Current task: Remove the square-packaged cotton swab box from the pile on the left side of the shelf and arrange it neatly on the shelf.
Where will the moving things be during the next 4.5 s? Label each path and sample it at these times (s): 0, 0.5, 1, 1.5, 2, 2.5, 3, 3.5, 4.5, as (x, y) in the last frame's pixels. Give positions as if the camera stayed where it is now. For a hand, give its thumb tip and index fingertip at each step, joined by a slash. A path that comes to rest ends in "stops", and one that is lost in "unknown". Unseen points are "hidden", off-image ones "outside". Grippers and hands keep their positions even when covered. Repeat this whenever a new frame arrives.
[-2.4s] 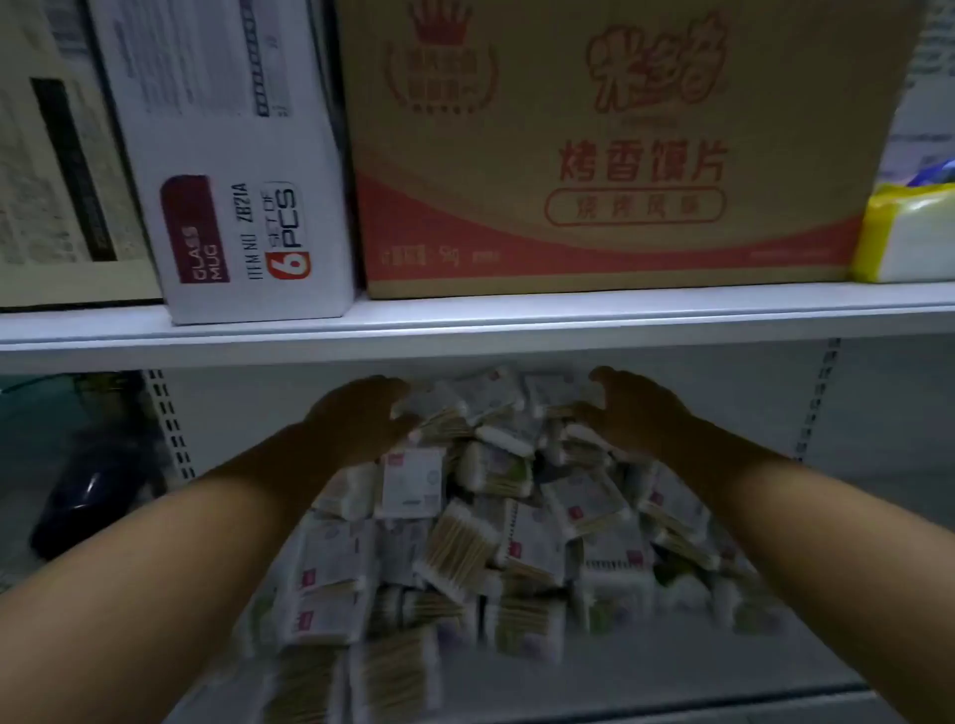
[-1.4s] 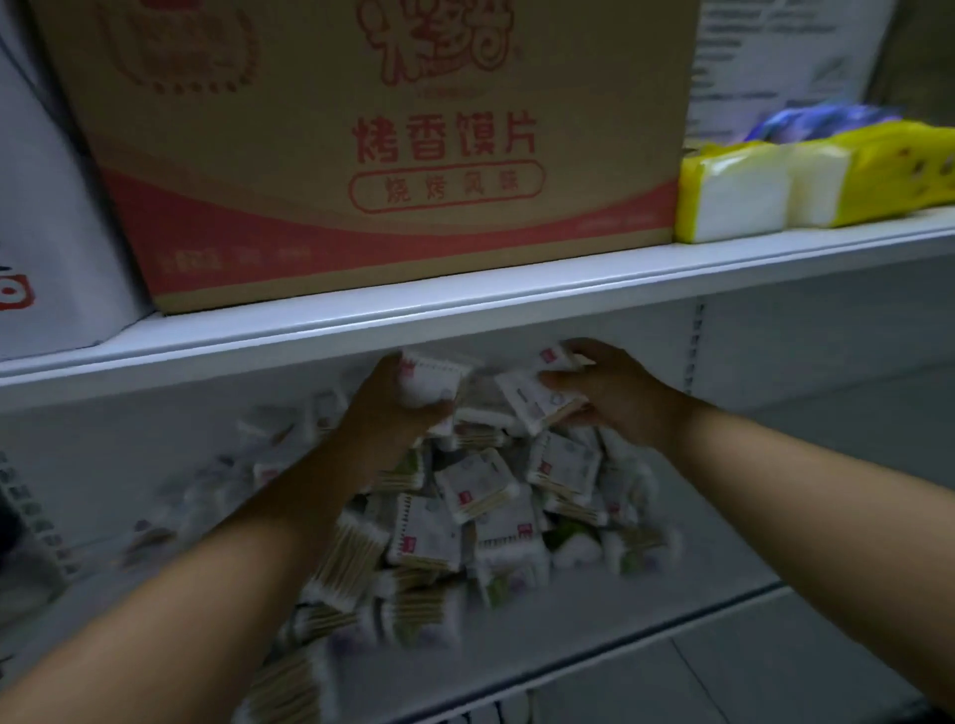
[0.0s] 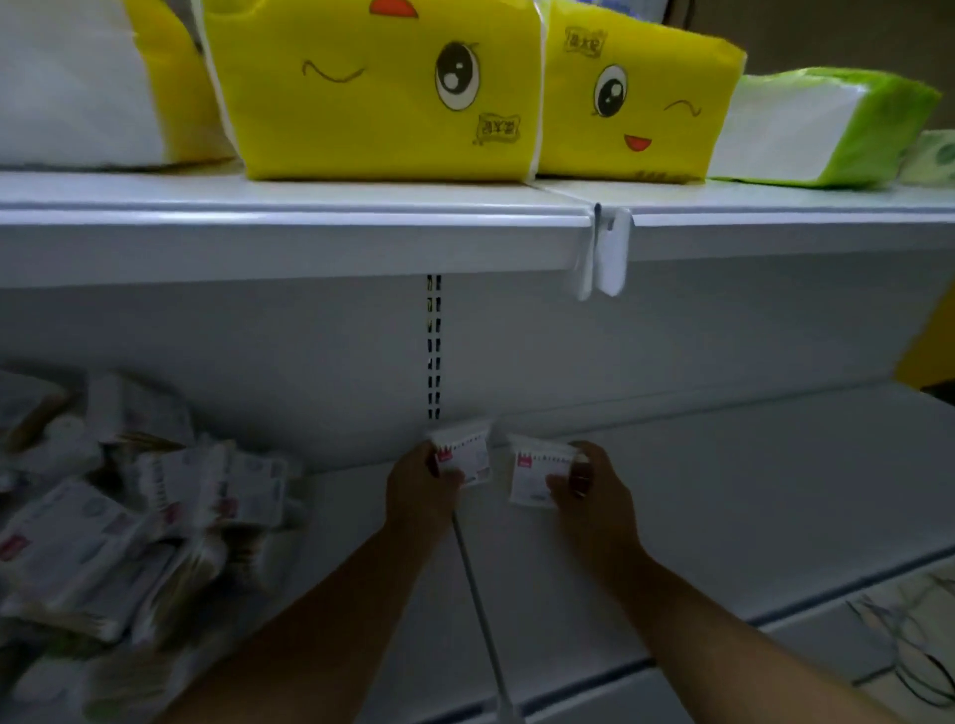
white square cotton swab pack: (540, 472) (532, 428) (521, 423) stops
white square cotton swab pack: hidden hidden hidden hidden (91, 527) (347, 467) (578, 446) (578, 421) hidden
white square cotton swab pack: (246, 488) (246, 488) (246, 488) (246, 488) (264, 482) (436, 488) (655, 444) (618, 412) hidden
left hand: (457, 472)/(452, 450) (463, 446)/(445, 414) (457, 452)/(438, 453) (210, 511)/(189, 516) (94, 537)/(11, 455) (342, 488)/(329, 413) (578, 456)/(553, 411) (570, 442)/(555, 397) outside
right hand: (554, 480)/(567, 449) (542, 427)/(551, 398) (532, 423)/(538, 408) (346, 539)/(341, 517) (257, 499)/(269, 430) (451, 497)/(462, 497) (659, 455)/(668, 454) (626, 419)/(621, 404) outside

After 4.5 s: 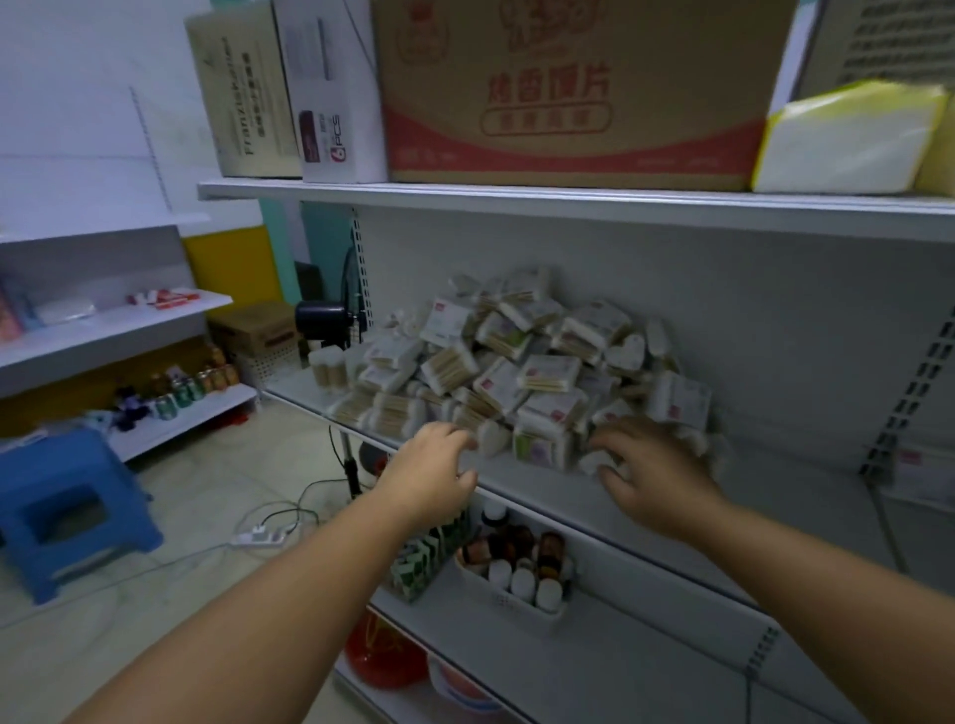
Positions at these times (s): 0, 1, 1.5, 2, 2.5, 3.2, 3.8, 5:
heart-shaped cotton swab box with rose label: (451, 367) (439, 334) (557, 435) outside outside outside outside outside
white square cotton swab pack: (549, 373) (516, 343) (657, 457) outside outside outside outside hidden
left hand: (480, 459)/(478, 437) (457, 354)/(448, 312) (575, 432)/(612, 456) outside outside outside outside outside
right hand: (597, 462)/(587, 442) (525, 373)/(544, 348) (717, 434)/(670, 451) outside outside outside outside outside

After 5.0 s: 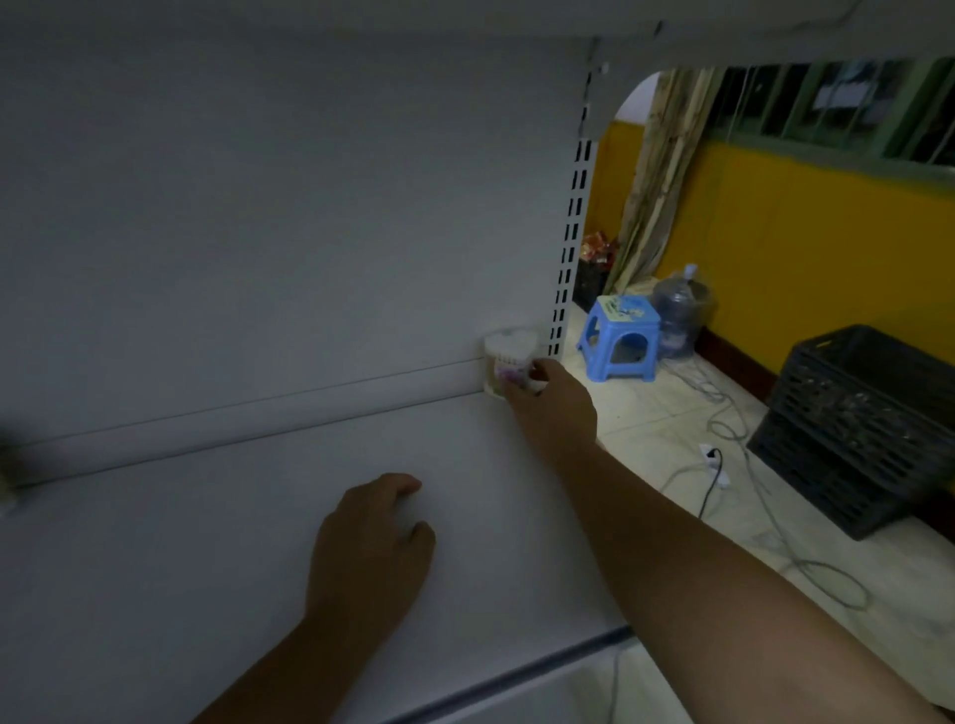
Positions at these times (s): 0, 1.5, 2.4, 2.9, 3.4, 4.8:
heart-shaped cotton swab box with rose label: (512, 363) hidden hidden hidden hidden (481, 372)

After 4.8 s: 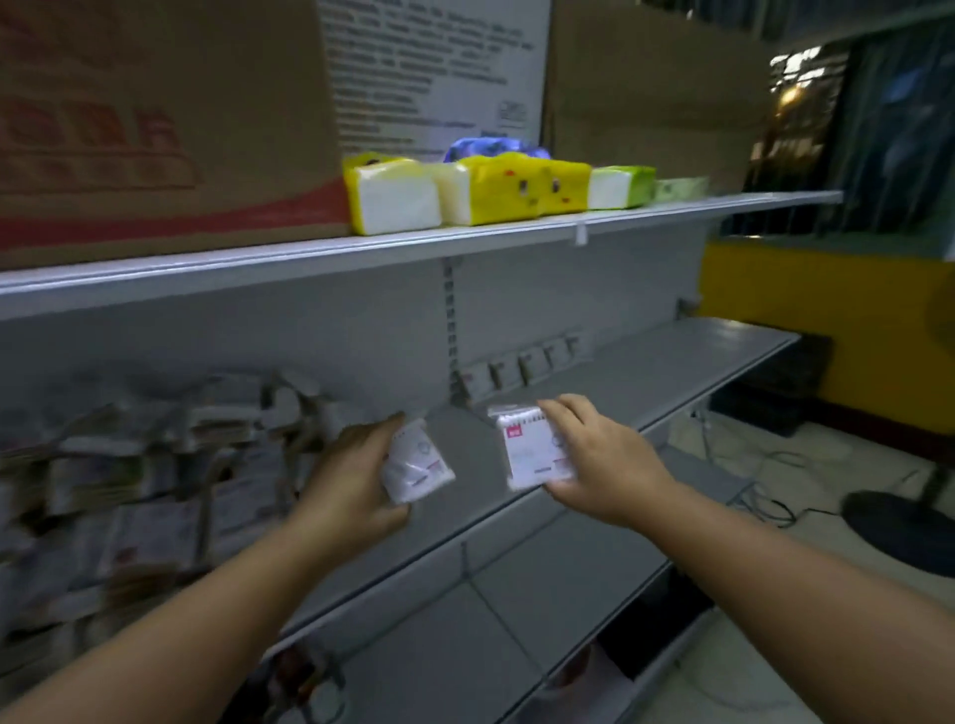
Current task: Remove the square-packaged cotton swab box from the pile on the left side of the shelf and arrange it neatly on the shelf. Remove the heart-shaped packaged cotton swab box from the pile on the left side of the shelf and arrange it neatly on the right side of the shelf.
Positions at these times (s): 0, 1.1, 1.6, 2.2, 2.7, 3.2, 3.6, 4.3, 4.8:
white square cotton swab pack: (415, 461) (483, 390) (470, 399) (493, 385) stops
white square cotton swab pack: (533, 446) (579, 370) (610, 348) (602, 337) stops
left hand: (423, 492)/(416, 437) (476, 422)/(478, 375) (475, 433)/(468, 374) (511, 400)/(496, 361) (496, 361)/(463, 329) (307, 537)/(219, 505) outside outside outside
right hand: (542, 468)/(538, 393) (579, 384)/(576, 342) (614, 361)/(609, 331) (609, 353)/(604, 321) (559, 373)/(529, 342) (449, 530)/(375, 479) (190, 660)/(72, 623) outside outside

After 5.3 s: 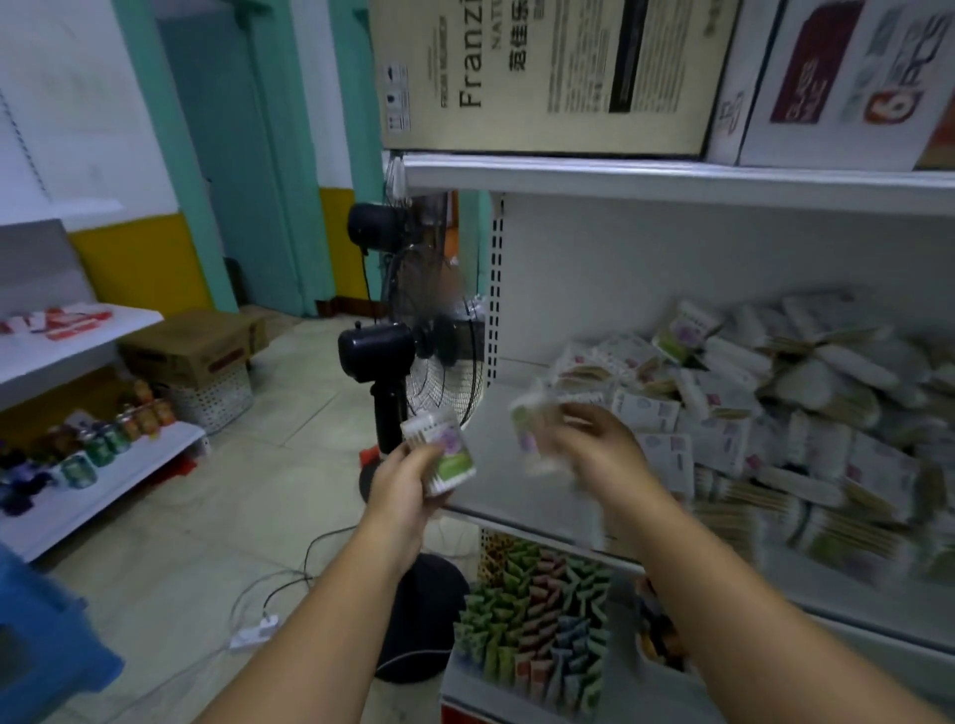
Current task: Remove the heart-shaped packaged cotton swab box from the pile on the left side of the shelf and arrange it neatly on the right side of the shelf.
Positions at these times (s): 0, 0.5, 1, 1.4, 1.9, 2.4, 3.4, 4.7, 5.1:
heart-shaped cotton swab box with rose label: (440, 451) (680, 486) outside hidden hidden hidden outside outside outside
heart-shaped cotton swab box with rose label: (539, 430) (818, 488) outside hidden hidden hidden outside outside outside
left hand: (444, 445)/(449, 433) (683, 475)/(700, 470) outside unknown
right hand: (538, 415)/(542, 412) (855, 510)/(755, 480) outside unknown

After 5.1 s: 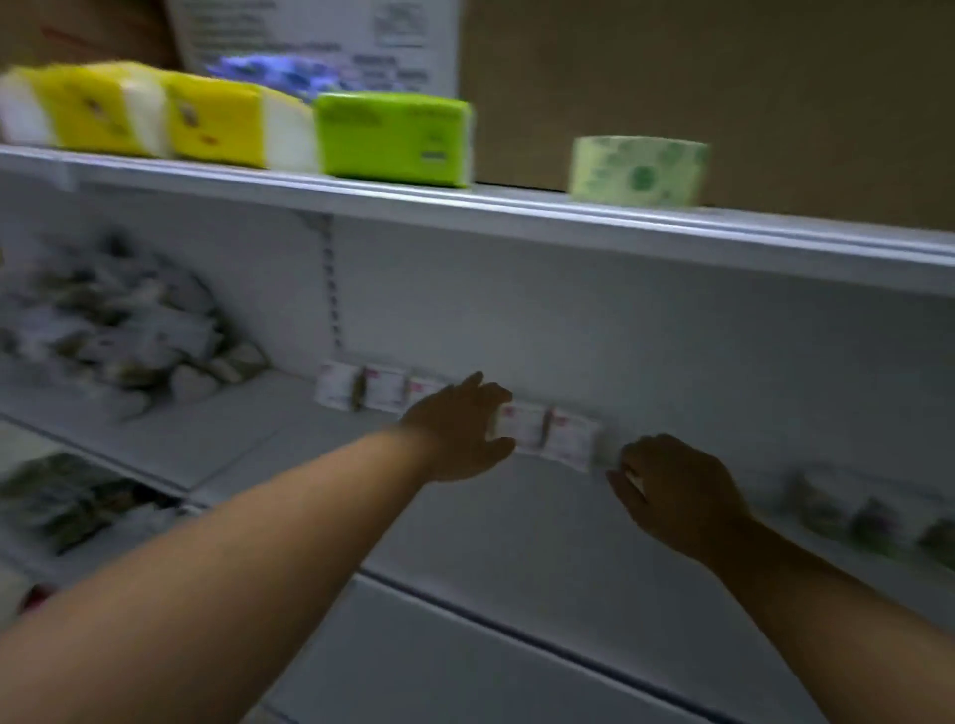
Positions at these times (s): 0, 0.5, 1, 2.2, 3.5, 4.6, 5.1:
white square cotton swab pack: hidden hidden hidden outside outside (211, 431) (326, 398)
cotton swab pack with green and purple rose label: hidden hidden hidden outside outside (188, 464) (307, 480)
left hand: (514, 428)/(511, 380) (26, 466)/(31, 410) outside outside outside (220, 403)/(236, 403) (328, 369)/(346, 366)
right hand: (609, 471)/(629, 479) (181, 440)/(192, 394) outside outside outside (185, 433)/(234, 432) (308, 457)/(344, 439)

